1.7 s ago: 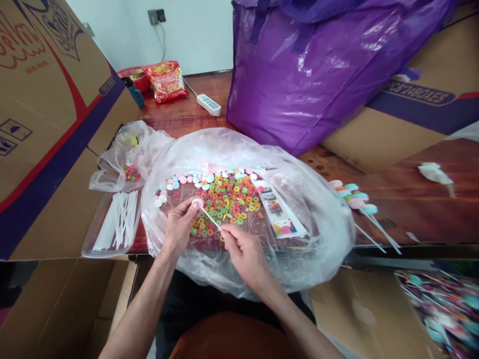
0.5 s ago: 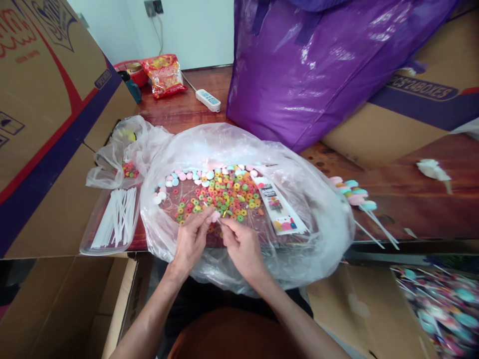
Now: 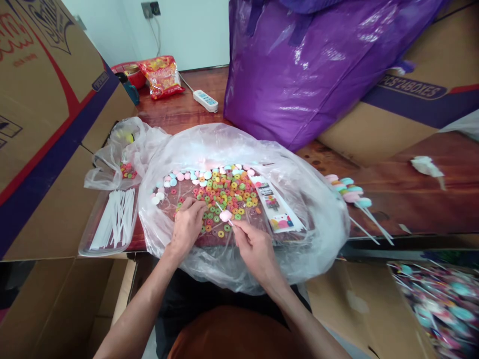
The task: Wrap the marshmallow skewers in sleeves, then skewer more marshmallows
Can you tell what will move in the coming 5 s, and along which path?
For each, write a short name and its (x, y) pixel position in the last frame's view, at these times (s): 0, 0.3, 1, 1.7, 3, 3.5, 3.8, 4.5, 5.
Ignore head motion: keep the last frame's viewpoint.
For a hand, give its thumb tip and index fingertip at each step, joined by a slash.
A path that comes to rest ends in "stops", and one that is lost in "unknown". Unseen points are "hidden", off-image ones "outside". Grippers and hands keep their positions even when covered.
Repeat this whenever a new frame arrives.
white skewer stick: (231, 222) (232, 224) (229, 226) (225, 225) (223, 219) (223, 218) (222, 218) (218, 219) (225, 219)
pink marshmallow: (225, 215) (228, 217) (224, 220) (219, 219) (222, 217) (222, 217) (220, 216) (215, 216) (220, 215)
green candy ring: hidden hidden (208, 203) (207, 207) (218, 212) (218, 211) (216, 211) (210, 212) (220, 211)
blue and white marshmallow: hidden hidden hidden hidden hidden (190, 182) (194, 186) (201, 200) (216, 206)
left hand: (204, 206)/(210, 207) (212, 209)/(217, 207) (209, 205)/(209, 202) (209, 206)/(210, 209) (194, 175)/(193, 178) (189, 183)/(191, 176) (195, 187)/(195, 181) (200, 204)/(203, 195) (209, 213)/(218, 203)
right hand: (236, 226)/(226, 224) (239, 228)/(229, 226) (237, 232)/(226, 230) (232, 230)/(220, 227) (229, 221)/(223, 227) (230, 222)/(223, 229) (228, 221)/(222, 230) (220, 222)/(216, 231) (226, 220)/(221, 229)

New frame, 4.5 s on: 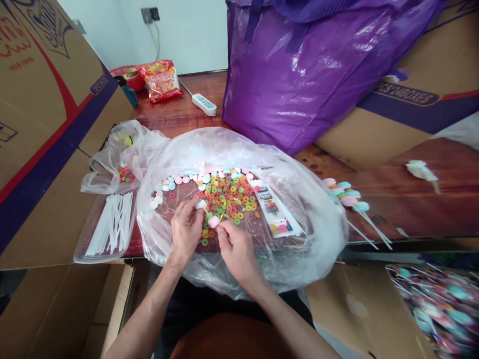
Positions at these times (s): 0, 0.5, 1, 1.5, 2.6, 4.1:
white skewer stick: (217, 224) (224, 224) (234, 222) (235, 222) (232, 224) (213, 238)
pink marshmallow: (214, 221) (219, 220) (233, 221) (233, 220) (231, 223) (216, 240)
green candy ring: (210, 216) (219, 216) (229, 215) (229, 215) (227, 217) (213, 237)
blue and white marshmallow: (201, 204) (215, 211) (226, 210) (225, 208) (222, 211) (210, 235)
orange candy ring: hidden hidden hidden hidden (213, 204) (205, 233)
left hand: (199, 208)/(202, 199) (209, 218)/(217, 208) (207, 204)/(212, 206) (210, 201)/(214, 199) (213, 202)/(209, 203) (210, 233)/(206, 232)
right hand: (220, 227)/(215, 237) (226, 225)/(221, 234) (240, 226)/(235, 235) (241, 227)/(236, 235) (237, 229)/(233, 237) (222, 243)/(220, 257)

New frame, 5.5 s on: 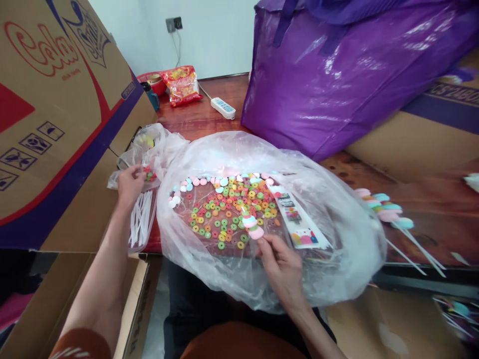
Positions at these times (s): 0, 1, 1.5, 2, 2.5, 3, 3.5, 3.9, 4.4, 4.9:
white skewer stick: (256, 232) (253, 232) (252, 232) (252, 232) (247, 232) (240, 232) (239, 233) (235, 230) (285, 226) hidden
pink marshmallow: (256, 232) (253, 232) (252, 232) (252, 232) (247, 232) (239, 232) (238, 232) (233, 229) (282, 223) hidden
green candy ring: (253, 227) (249, 227) (249, 227) (248, 227) (243, 227) (235, 227) (235, 226) (231, 223) (278, 217) hidden
blue and white marshmallow: (250, 221) (245, 221) (244, 221) (243, 220) (239, 221) (232, 221) (231, 222) (229, 219) (275, 212) hidden
orange candy ring: (246, 215) (242, 215) (241, 214) (241, 214) (235, 215) (228, 215) (227, 217) (245, 213) (270, 207) hidden
pastel marshmallow: hidden hidden (204, 183) (203, 184) (217, 199) (222, 208) (223, 210) (226, 209) (267, 201) hidden
right hand: (260, 240)/(255, 245) (258, 239)/(252, 242) (257, 239)/(251, 242) (257, 239)/(252, 242) (252, 237)/(249, 248) (245, 237)/(242, 248) (242, 236)/(241, 248) (240, 233)/(235, 243) (292, 232)/(283, 239) (394, 218)/(388, 218)

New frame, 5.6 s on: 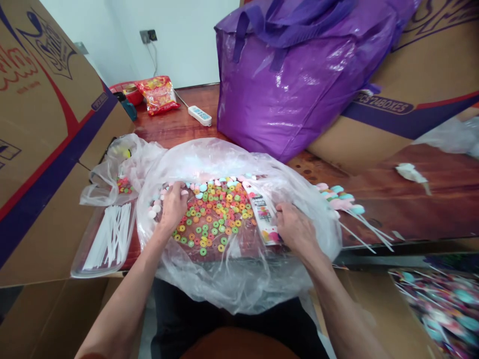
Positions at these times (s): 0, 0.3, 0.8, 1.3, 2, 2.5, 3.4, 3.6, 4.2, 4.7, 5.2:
white skewer stick: hidden hidden (243, 220) (221, 233) (218, 226) (214, 233) (209, 231) (221, 232) (218, 235) stops
pink, white and blue marshmallow: hidden hidden (198, 197) (199, 195) (197, 205) (195, 214) (205, 227) (216, 227) (213, 230) stops
left hand: (185, 193)/(188, 188) (197, 192)/(200, 190) (198, 198)/(199, 193) (201, 195)/(202, 197) (201, 206)/(198, 198) (199, 215)/(197, 207) (202, 232)/(205, 222) (193, 220)/(198, 212) (189, 215)/(195, 214) (193, 221)/(201, 221) (191, 217)/(195, 218)
right hand: (281, 213)/(275, 209) (286, 216)/(281, 212) (256, 233)/(251, 240) (232, 241)/(228, 249) (229, 237)/(222, 242) (220, 237)/(210, 235) (211, 234)/(204, 238) (222, 233)/(215, 238) (221, 236)/(217, 244) stops

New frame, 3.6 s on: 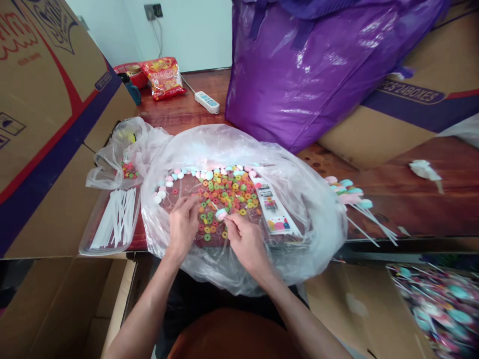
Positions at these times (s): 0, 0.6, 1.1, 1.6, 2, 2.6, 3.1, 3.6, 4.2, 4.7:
white skewer stick: (226, 219) (223, 222) (223, 223) (221, 224) (221, 224) (220, 221) (215, 234) (215, 241) (229, 229) (228, 228)
pink, white and blue marshmallow: (222, 214) (218, 217) (218, 218) (216, 219) (216, 219) (215, 215) (209, 230) (212, 238) (226, 225) (225, 225)
green candy ring: hidden hidden hidden hidden (198, 203) (201, 202) (196, 225) (206, 235) (221, 220) (220, 220)
left hand: (199, 206)/(204, 199) (194, 202)/(200, 202) (198, 209)/(206, 209) (197, 204)/(200, 206) (198, 204)/(201, 201) (204, 202)/(203, 204) (201, 222)/(198, 222) (208, 235)/(204, 236) (189, 205)/(189, 206) (141, 172)/(142, 170)
right hand: (227, 220)/(220, 225) (227, 223)/(222, 230) (226, 224)/(222, 233) (225, 225)/(220, 233) (224, 225)/(220, 233) (223, 223)/(219, 233) (223, 237)/(214, 244) (220, 243)/(217, 255) (231, 233)/(228, 239) (231, 232)/(227, 239)

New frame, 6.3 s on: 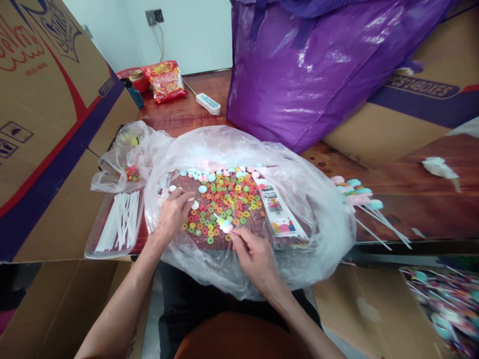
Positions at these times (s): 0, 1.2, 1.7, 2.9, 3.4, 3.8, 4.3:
white skewer stick: (230, 230) (229, 231) (228, 231) (224, 228) (223, 227) stops
pink, white and blue marshmallow: (226, 226) (225, 227) (225, 227) (220, 224) (219, 223) (219, 222) (217, 219)
white marshmallow: (195, 204) (195, 199) (196, 200) (203, 206) (205, 205) (209, 208) (214, 212)
left hand: (190, 201)/(197, 198) (193, 198)/(200, 192) (196, 202)/(204, 193) (209, 210)/(207, 201) (209, 211)/(207, 200) (208, 213)/(212, 205) (208, 217)/(214, 207)
right hand: (233, 234)/(228, 238) (233, 234)/(228, 239) (233, 234)/(227, 238) (226, 233)/(222, 238) (225, 229)/(221, 236) (224, 228)/(222, 237) (219, 223)/(216, 234)

